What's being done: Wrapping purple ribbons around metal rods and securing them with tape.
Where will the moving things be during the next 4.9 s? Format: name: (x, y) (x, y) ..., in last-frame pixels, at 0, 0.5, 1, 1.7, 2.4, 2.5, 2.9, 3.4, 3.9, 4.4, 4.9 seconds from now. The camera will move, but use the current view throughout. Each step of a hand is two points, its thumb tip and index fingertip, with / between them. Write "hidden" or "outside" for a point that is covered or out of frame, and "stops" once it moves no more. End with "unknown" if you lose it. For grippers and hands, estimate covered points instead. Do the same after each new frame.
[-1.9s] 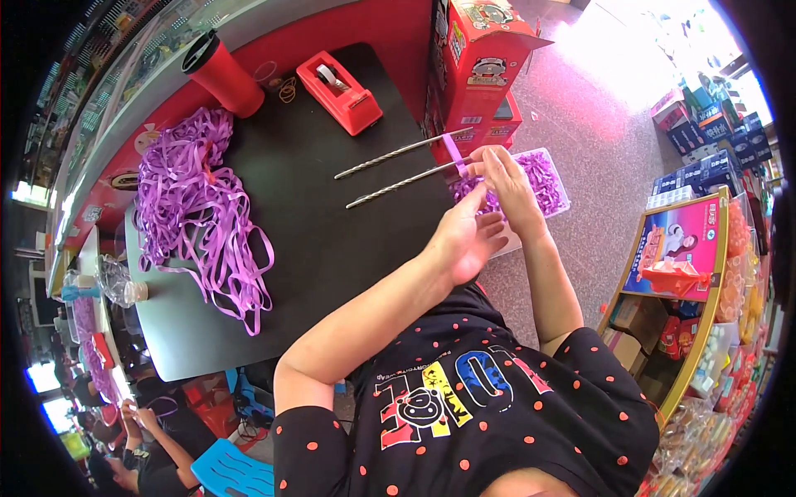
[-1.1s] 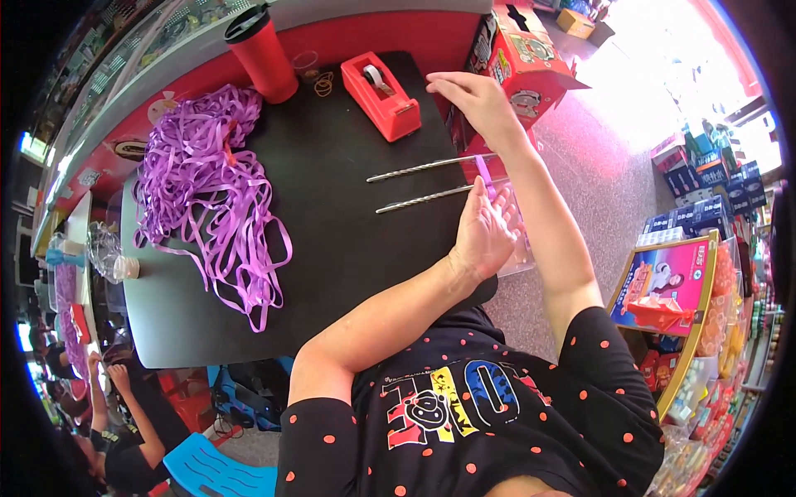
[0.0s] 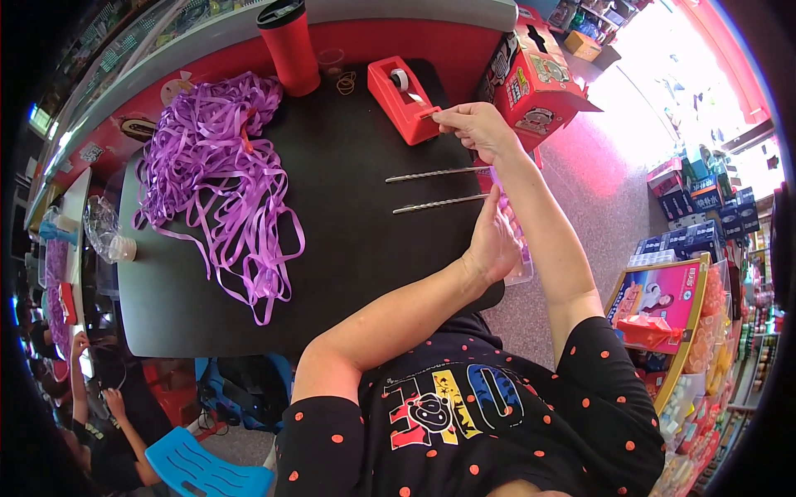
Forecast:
piece of clear tape: (428, 111) (462, 144) (512, 214) (525, 214) (492, 179) (493, 178) (491, 182) hidden hidden hidden hidden
left hand: (493, 185)/(516, 183) (494, 191)/(510, 191) (520, 210)/(507, 192) (520, 214)/(499, 190) (520, 214)/(504, 193) (520, 216)/(503, 193) (521, 218)/(503, 193) (517, 220)/(502, 197) (516, 224)/(499, 201) (516, 223)/(508, 199) (516, 233)/(503, 195)
right hand: (436, 114)/(437, 123) (470, 146)/(467, 150) (525, 218)/(517, 212) (534, 219)/(532, 217) (497, 184)/(499, 183) (498, 184)/(500, 183) (494, 187)/(503, 184) (485, 188)/(473, 187) (487, 190)/(477, 191) (495, 184)/(491, 190) (512, 182)/(504, 188)

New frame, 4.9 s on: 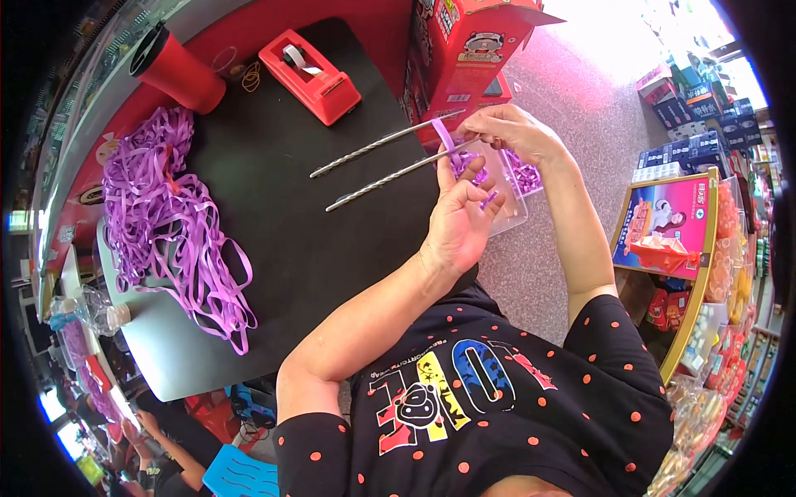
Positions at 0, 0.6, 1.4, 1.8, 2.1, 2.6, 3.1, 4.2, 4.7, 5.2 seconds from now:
purple ribbon: (445, 138) (445, 139) (445, 142) (449, 134) (446, 133) (461, 124) hidden hidden hidden hidden
purple ribbon: hidden hidden hidden hidden hidden hidden hidden (491, 132) (445, 124) (432, 130)
left hand: (482, 193)/(460, 147) (470, 188)/(463, 150) (474, 186)/(458, 149) (474, 182)/(464, 148) (477, 171)/(480, 160) (254, 278)/(264, 254) (181, 236)/(179, 228) (547, 116)/(538, 118) (443, 105)/(439, 102) (431, 109)/(432, 102)
right hand: (470, 128)/(463, 136) (442, 143)/(435, 146) (459, 127)/(442, 117) (487, 141)/(453, 133) (461, 103)/(444, 90) (454, 111)/(448, 107) (502, 120)/(498, 109) (571, 119)/(566, 104) (466, 124)/(457, 129) (442, 133)/(435, 139)

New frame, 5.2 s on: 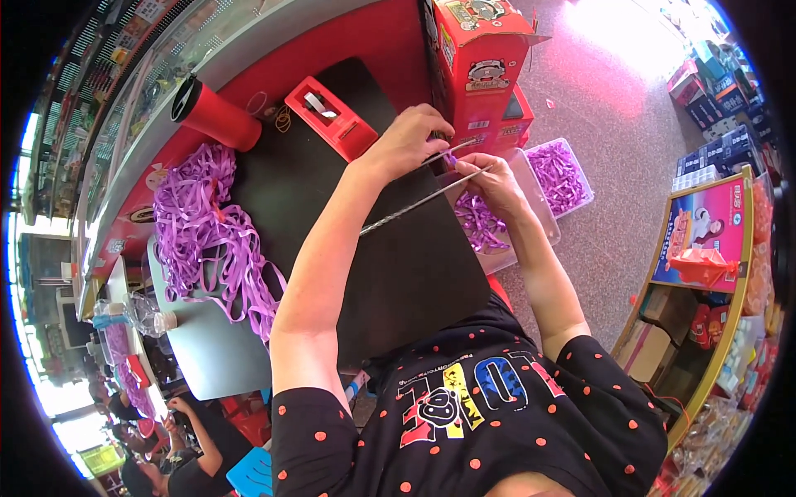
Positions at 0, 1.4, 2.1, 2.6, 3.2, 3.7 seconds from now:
purple ribbon: (451, 160) (459, 170) (460, 192) (476, 217) (487, 236) (480, 124)
left hand: (447, 140)/(449, 134) (447, 156)/(442, 149) stops
right hand: (460, 162)/(456, 168) (472, 183)/(472, 177) (474, 230)/(477, 223) (504, 291)/(507, 285) (523, 332)/(526, 315) (576, 82)/(526, 13)

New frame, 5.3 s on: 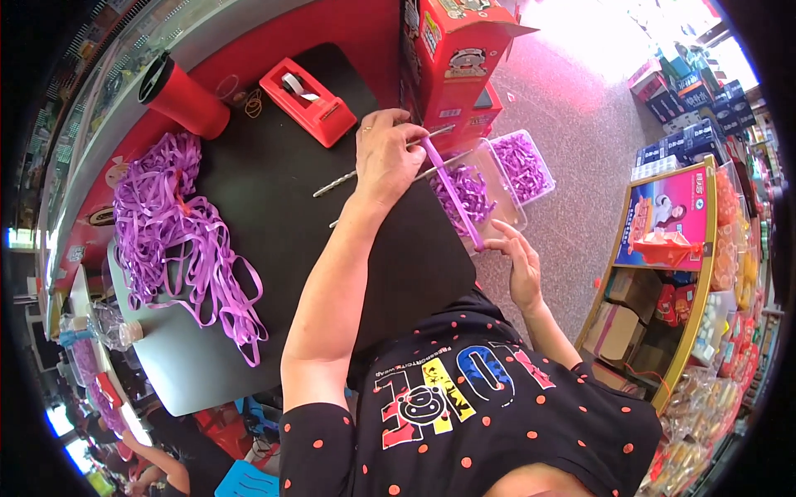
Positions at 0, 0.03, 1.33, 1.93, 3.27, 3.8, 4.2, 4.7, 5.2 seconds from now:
purple ribbon: (450, 189) (452, 190) (436, 156) stops
piece of clear tape: hidden hidden hidden hidden hidden hidden (330, 98) (352, 108) (478, 170)
left hand: (416, 148)/(423, 136) (416, 147)/(423, 135) (414, 137)/(405, 111) (460, 177)/(483, 181) (439, 164)/(454, 161) (442, 162)/(451, 157) (440, 165)/(456, 156) (440, 163)/(470, 152) (478, 176)/(447, 159)
right hand: (516, 236)/(494, 222) (518, 237)/(495, 222) (476, 172)/(455, 173) (471, 146)/(457, 151) (320, 88)/(334, 90) (321, 72)/(335, 77) (345, 95)/(353, 105) (353, 105)/(367, 108) (489, 170)/(483, 166)

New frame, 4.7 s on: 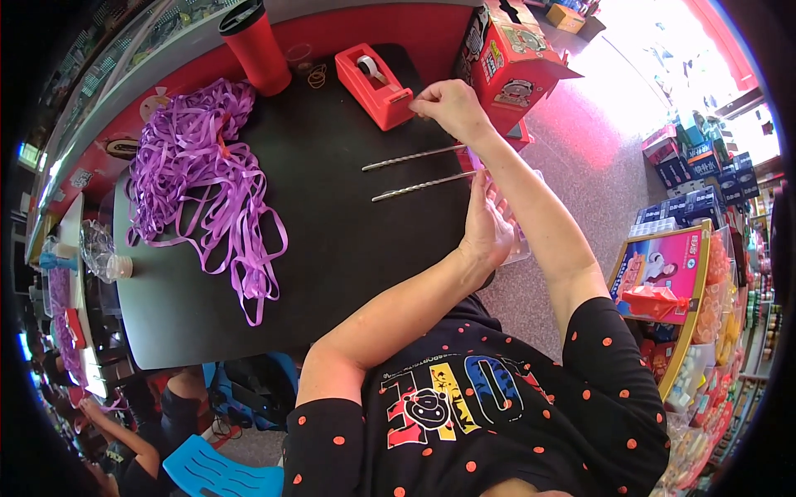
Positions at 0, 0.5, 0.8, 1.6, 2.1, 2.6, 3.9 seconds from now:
piece of clear tape: (408, 104) (506, 184) (504, 192) (513, 176) (470, 163) (470, 163) hidden
left hand: (479, 168)/(500, 168) (506, 187)/(479, 171) (510, 189)/(477, 168) (505, 192)/(472, 174) (508, 193)/(479, 174) (506, 190)/(478, 173) (501, 198)/(484, 173)
right hand: (411, 102)/(421, 109) (517, 184)/(511, 182) (516, 197)/(511, 190) (519, 177)/(518, 176) (472, 161)/(478, 162) (477, 160)/(481, 161) (478, 161)/(472, 165)

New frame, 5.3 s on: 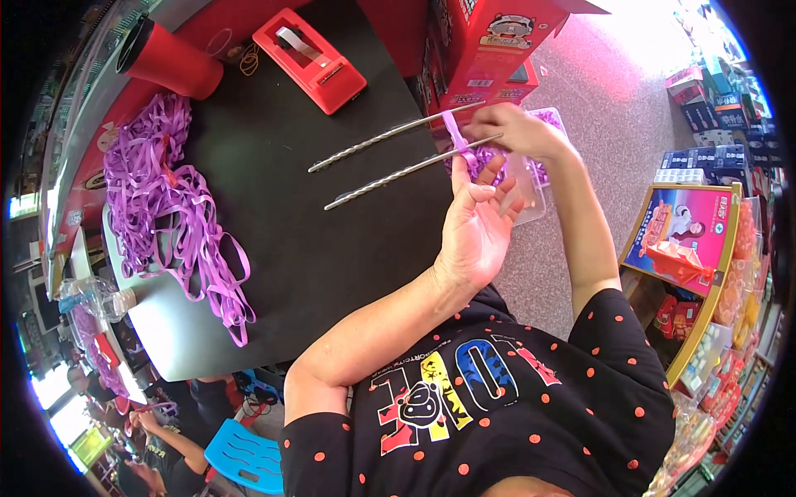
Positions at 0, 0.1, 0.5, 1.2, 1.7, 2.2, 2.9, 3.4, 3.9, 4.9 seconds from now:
purple ribbon: (455, 133) (451, 134) (460, 149) (454, 132) (459, 126) (523, 103) hidden hidden hidden hidden
purple ribbon: hidden hidden hidden hidden hidden hidden hidden (221, 338) (100, 439) (499, 255)
left hand: (493, 189)/(473, 144) (488, 187)/(469, 145) (490, 184)/(470, 144) (484, 183)/(472, 144) (499, 232)/(520, 203) (168, 274)/(167, 259) (171, 227)/(168, 224) (287, 394)/(289, 378) (98, 436)/(93, 391) (188, 260)/(183, 236)
right hand: (465, 138)/(467, 134) (487, 130)/(487, 123) (464, 145)/(450, 132) (499, 131)/(469, 124) (441, 106)/(435, 98) (507, 89)/(509, 95) unknown

